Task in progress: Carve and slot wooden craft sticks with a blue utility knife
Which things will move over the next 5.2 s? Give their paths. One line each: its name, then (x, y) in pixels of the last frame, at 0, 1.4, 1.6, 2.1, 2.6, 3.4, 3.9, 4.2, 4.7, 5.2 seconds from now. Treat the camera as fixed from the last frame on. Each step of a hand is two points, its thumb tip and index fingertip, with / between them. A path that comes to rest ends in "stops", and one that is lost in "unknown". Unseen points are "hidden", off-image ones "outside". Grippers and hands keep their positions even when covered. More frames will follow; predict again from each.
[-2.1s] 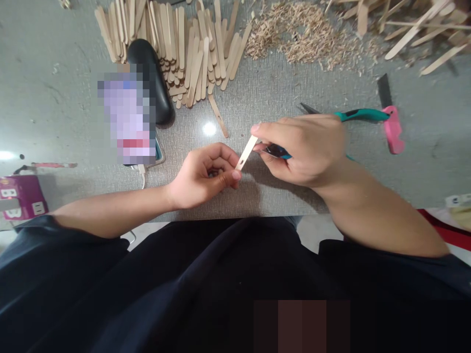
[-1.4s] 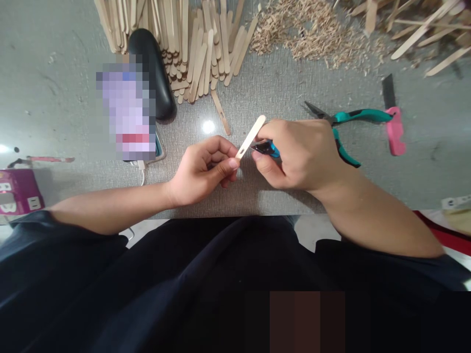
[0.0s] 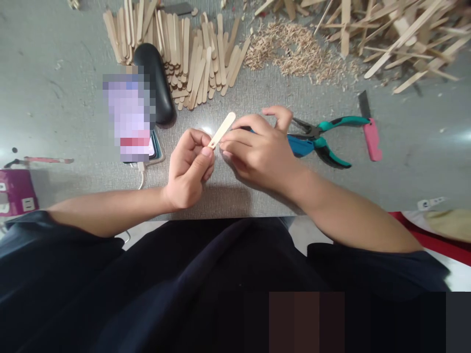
blue utility knife: (288, 143) (277, 138) stops
pale slotted craft stick: (220, 133) (228, 136) (229, 137) (231, 138) (239, 148) (241, 152) (239, 151) (240, 144) (239, 149) (234, 154)
tan craft stick with a central slot: hidden (239, 151) (240, 150) (241, 153) (242, 157) (241, 162) (238, 164) (244, 158) (250, 153) (244, 156)
left hand: (219, 140)/(205, 151) (227, 142)/(218, 157) (228, 141)/(219, 157) (235, 150)/(220, 159) (241, 164)/(224, 168) (250, 164)/(224, 170) (250, 167)/(223, 168) (247, 162)/(228, 162) (233, 167)/(236, 137) (234, 172)/(238, 130)
right hand: (223, 147)/(220, 151) (241, 152)/(245, 158) (242, 153)/(244, 159) (244, 153)/(250, 163) (244, 154)/(250, 164) (242, 163)/(250, 173) (241, 162)/(250, 172) (243, 157)/(257, 163) (239, 157)/(242, 171) (235, 157)/(239, 173)

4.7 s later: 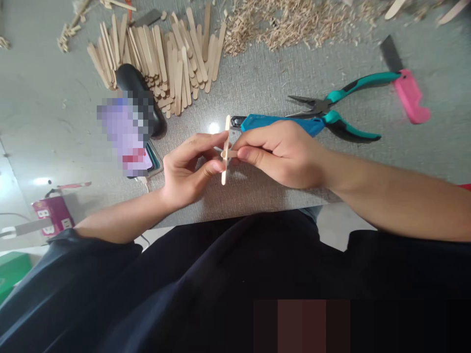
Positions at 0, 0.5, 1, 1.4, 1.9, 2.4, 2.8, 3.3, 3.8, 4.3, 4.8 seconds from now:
pale slotted craft stick: (226, 150) (225, 154) (229, 159) (236, 137) (233, 156) (235, 171) (243, 171) (245, 168) (244, 169) (242, 176) (242, 154)
tan craft stick with a central slot: (234, 154) (231, 157) (226, 161) (234, 150) (228, 159) (236, 163) (226, 174) (232, 162) (233, 167) (223, 191) (230, 176)
left hand: (222, 169)/(221, 138) (227, 174)/(226, 129) (232, 174)/(236, 133) (232, 167)/(227, 157) (229, 170)/(224, 167) (237, 180)/(220, 176) (236, 184)/(222, 176) (227, 168)/(225, 170) (230, 171)/(224, 174) (229, 168)/(220, 172) (224, 164)/(217, 165)
right hand: (228, 158)/(235, 171) (227, 156)/(234, 173) (227, 158)/(235, 180) (230, 152)/(229, 162) (238, 152)/(232, 162) (243, 156)/(237, 166) (240, 166)/(227, 173) (231, 191)/(223, 138) (228, 182)/(226, 153) (228, 183)/(227, 175) (214, 178)/(237, 178)

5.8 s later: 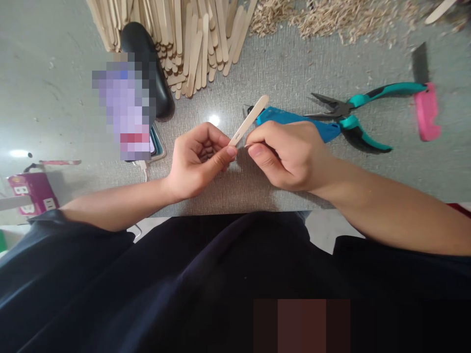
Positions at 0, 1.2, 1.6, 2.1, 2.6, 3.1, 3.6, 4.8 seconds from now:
pale slotted craft stick: (247, 124) (246, 123) (246, 122) (250, 125) (248, 125) (248, 126) (252, 133) (261, 148)
tan craft stick with a central slot: (247, 147) (260, 161) hidden hidden hidden (255, 162) (242, 144) (240, 136)
left hand: (246, 151)/(227, 155) (243, 152)/(226, 153) (239, 151)/(227, 154) (241, 153)/(226, 157) (240, 153)/(226, 157) (237, 153)/(225, 156) (242, 160)/(230, 162) (243, 166)/(234, 166)
right hand: (247, 148)/(242, 152) (274, 208)/(242, 185) unknown

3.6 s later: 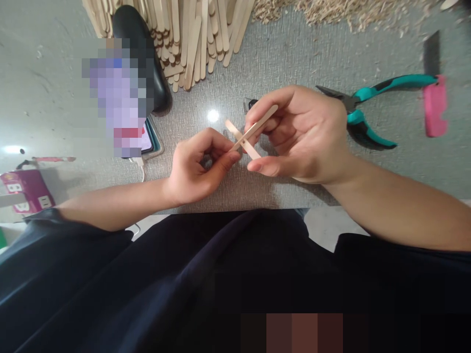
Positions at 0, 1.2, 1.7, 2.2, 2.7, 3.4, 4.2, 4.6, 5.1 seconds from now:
pale slotted craft stick: (254, 128) (263, 144) (266, 157) (245, 120) (237, 113) (240, 120) (250, 131) (252, 153) (251, 179)
tan craft stick with a central slot: (243, 140) (241, 131) (254, 144) (274, 118) (261, 123) (247, 141) (243, 137) (244, 147) (230, 172)
left hand: (242, 157)/(230, 159) (244, 163)/(234, 164) (247, 169)/(239, 171) (240, 149)/(227, 156) (236, 138)/(223, 148) (236, 150)/(227, 154) (241, 145)/(229, 142) (245, 143)/(225, 154) (247, 164)/(219, 165)
right hand: (244, 182)/(251, 127) (239, 182)/(248, 155) (249, 158)/(237, 157) (261, 127)/(263, 126) (262, 125)/(267, 142) (239, 145)/(249, 160) (246, 142)/(241, 144) (257, 142)/(247, 145) (240, 167)/(236, 167)

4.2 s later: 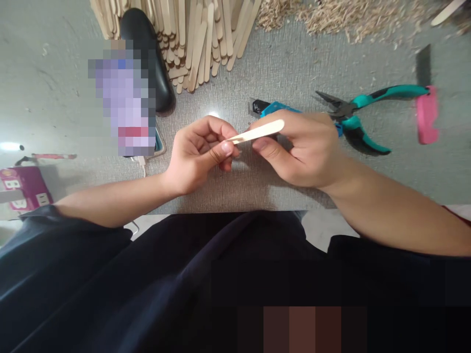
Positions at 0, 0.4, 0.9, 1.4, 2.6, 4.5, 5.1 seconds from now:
pale slotted craft stick: (253, 133) (254, 155) (253, 180) (251, 172) (260, 150) (239, 139) (241, 129)
tan craft stick with a central slot: (246, 139) (246, 149) (231, 173) (232, 166) (234, 176) hidden (284, 158)
left hand: (245, 147)/(231, 144) (249, 144)/(227, 155) (250, 165)/(221, 166) (246, 158)/(222, 162) (243, 151)/(227, 160) (234, 142)/(228, 151) (229, 136)/(226, 145)
right hand: (249, 144)/(243, 146) (259, 144)/(249, 147) (242, 168)/(237, 168) (251, 165)/(259, 160) (243, 159)/(246, 159) unknown

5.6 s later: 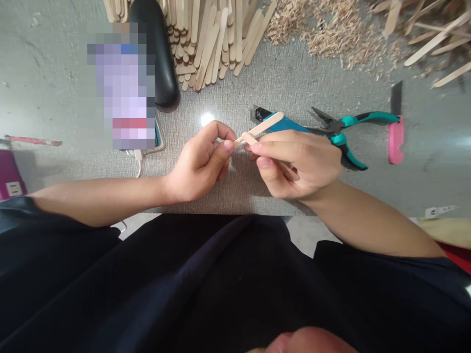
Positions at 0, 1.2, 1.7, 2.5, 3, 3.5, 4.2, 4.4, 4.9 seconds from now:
pale slotted craft stick: (252, 132) (253, 133) (251, 132) (249, 136) (250, 134) (250, 133) (250, 133) (236, 109) (231, 106)
tan craft stick with a central slot: (262, 148) (251, 146) (267, 132) (244, 150) (243, 154) (243, 154) (242, 154) (254, 133) hidden
left hand: (239, 144)/(231, 151) (241, 154)/(233, 154) (242, 146)/(232, 151) (241, 152)/(234, 155) (242, 150)/(234, 152) (245, 147)/(233, 148) (243, 148)/(233, 147) (229, 134)/(224, 141) (224, 132)/(223, 139)
right hand: (259, 158)/(243, 156) (252, 151)/(244, 154) (270, 141)/(258, 140) (244, 156)/(235, 158) (244, 156)/(240, 159) (242, 158)/(236, 159) (243, 158)/(241, 157) (254, 142)/(251, 138) (277, 125)/(281, 113)

